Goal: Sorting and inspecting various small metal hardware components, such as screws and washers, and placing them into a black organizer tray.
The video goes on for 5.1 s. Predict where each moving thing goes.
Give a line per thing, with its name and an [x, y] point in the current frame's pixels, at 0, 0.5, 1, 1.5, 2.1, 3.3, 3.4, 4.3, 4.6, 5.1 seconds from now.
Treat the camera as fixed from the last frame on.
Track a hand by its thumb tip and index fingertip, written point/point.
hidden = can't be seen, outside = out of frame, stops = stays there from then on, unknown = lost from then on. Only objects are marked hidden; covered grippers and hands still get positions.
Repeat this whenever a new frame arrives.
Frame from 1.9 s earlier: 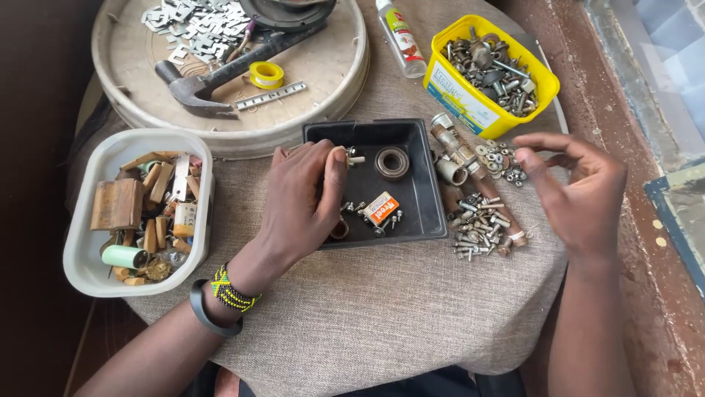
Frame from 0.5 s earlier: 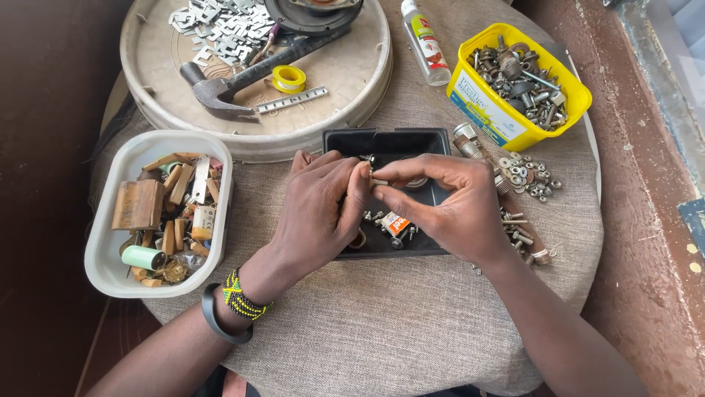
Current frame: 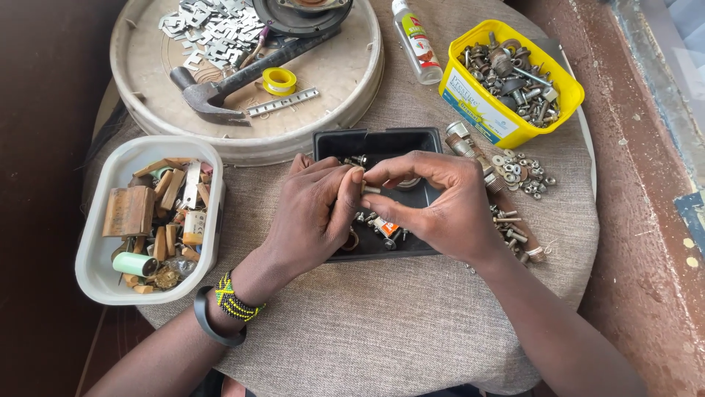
short silver bolt: [370, 190] [383, 196] [387, 183] [378, 185] [384, 181] [378, 190] [381, 191] [376, 187] [383, 182] [387, 183]
left hand: [358, 175]/[348, 207] [358, 180]/[354, 214] [371, 190]/[368, 188] [364, 185]/[351, 201] [370, 187]/[360, 199] [365, 180]/[354, 208] [363, 179]/[349, 212] [360, 172]/[343, 215] [375, 187]/[365, 193] [368, 182]/[366, 195]
right hand: [362, 201]/[365, 180] [374, 198]/[387, 186] [381, 192]/[380, 169] [381, 192]/[369, 175] [384, 184]/[377, 170] [374, 186]/[375, 175] [375, 189]/[379, 176] [374, 188]/[372, 174] [381, 184]/[379, 172] [388, 185]/[384, 171]

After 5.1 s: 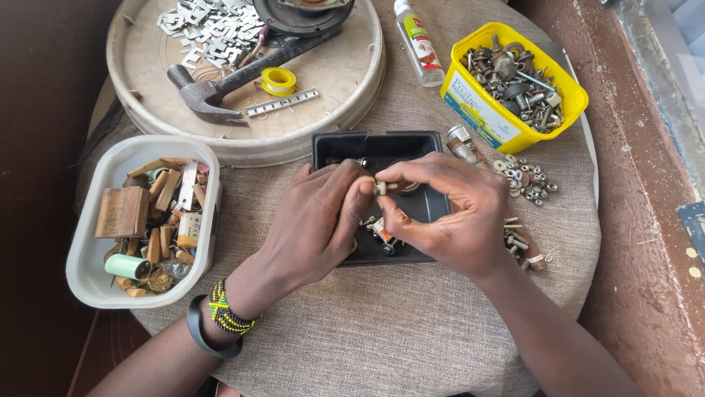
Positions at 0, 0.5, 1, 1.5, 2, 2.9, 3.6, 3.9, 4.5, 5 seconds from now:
left hand: [366, 187]/[364, 199] [369, 185]/[355, 213] [366, 182]/[353, 213] [366, 186]/[355, 213] [369, 196]/[356, 213] [369, 187]/[359, 203] [375, 193]/[370, 188] [374, 192]/[373, 189] [374, 192]/[371, 186] [373, 194]/[368, 187]

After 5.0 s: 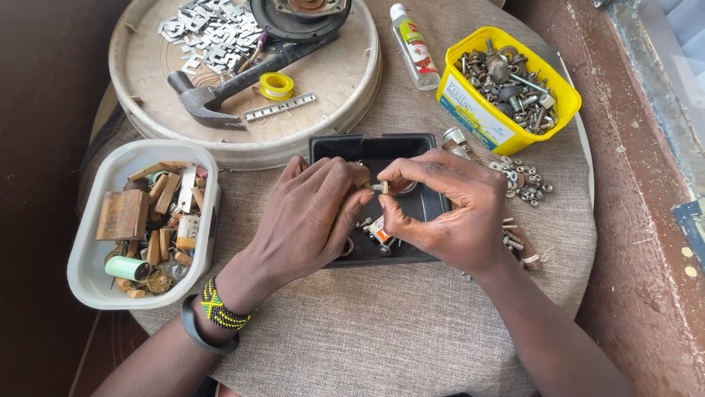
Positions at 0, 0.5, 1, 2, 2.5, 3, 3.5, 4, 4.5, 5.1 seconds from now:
short silver bolt: [376, 187] [373, 189] [374, 186] [372, 187] [374, 184] [375, 186] [370, 178] [383, 193] [408, 242] [502, 230]
small metal nut: [384, 187] [384, 188] [386, 185] [384, 187] [384, 184] [384, 185] [438, 158] [551, 172] hidden hidden
left hand: [367, 195]/[363, 188] [376, 202]/[370, 184] [372, 197]/[367, 184] [372, 195]/[368, 184] [371, 193]/[362, 183] [368, 192]/[363, 190] [362, 186]/[356, 178] [379, 200]/[367, 194] [407, 260]/[393, 239] [326, 173]/[342, 186]
right hand: [388, 188]/[384, 174] [388, 189]/[384, 178] [390, 186]/[383, 171] [389, 190]/[382, 178] [390, 186]/[383, 174] [388, 186]/[382, 173] [434, 161]/[435, 147] [552, 179]/[556, 162] [412, 262]/[419, 227] [504, 253]/[511, 220]

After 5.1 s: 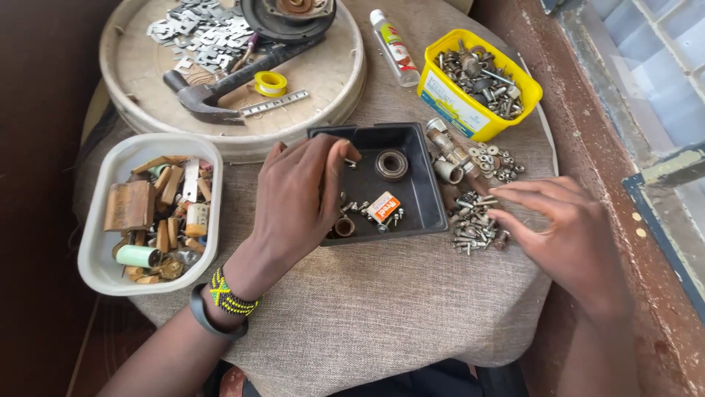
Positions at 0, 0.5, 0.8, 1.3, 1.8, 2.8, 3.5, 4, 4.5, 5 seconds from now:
thin bolt with nut and washer: [352, 154] [346, 156] [346, 153] [347, 147] [349, 140] [361, 143] [350, 143] [351, 144] [351, 142] [360, 144]
left hand: [340, 147]/[351, 162] [312, 136]/[330, 156] [327, 142]/[339, 167] [338, 139]/[343, 164] [340, 140]/[338, 149] [342, 143]/[334, 173] [338, 140]/[331, 168] [343, 144]/[336, 169] stops
right hand: [490, 221]/[494, 191] [351, 167]/[343, 146] [346, 167]/[352, 164] [353, 165]/[349, 160] [355, 149]/[354, 144] [352, 151]/[354, 143] [357, 149]/[355, 141] [356, 150]/[357, 137] [354, 152]/[348, 148] [355, 157]/[356, 139]

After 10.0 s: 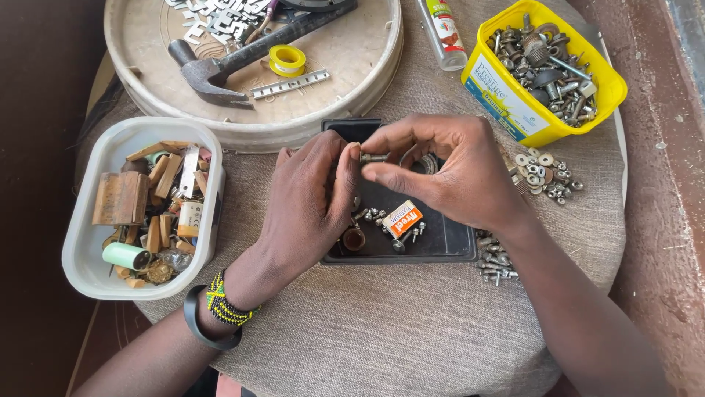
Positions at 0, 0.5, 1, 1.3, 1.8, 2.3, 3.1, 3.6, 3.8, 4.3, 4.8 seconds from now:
left hand: [353, 151]/[345, 176] [361, 157]/[350, 179] [356, 150]/[345, 178] [356, 153]/[350, 173] [355, 151]/[351, 172] [353, 150]/[350, 172] [354, 150]/[350, 170] [373, 164]/[366, 144] [368, 163]/[362, 158] [351, 155]/[354, 166] [348, 153]/[354, 167]
right hand: [367, 172]/[364, 149] [369, 173]/[370, 150] [365, 179]/[368, 151] [366, 170]/[367, 149] [365, 170]/[369, 152] [368, 163]/[366, 150] [365, 171]/[374, 141] [380, 158]/[382, 146] [380, 159]/[373, 144] [373, 157]/[373, 143] [370, 172]/[374, 132]

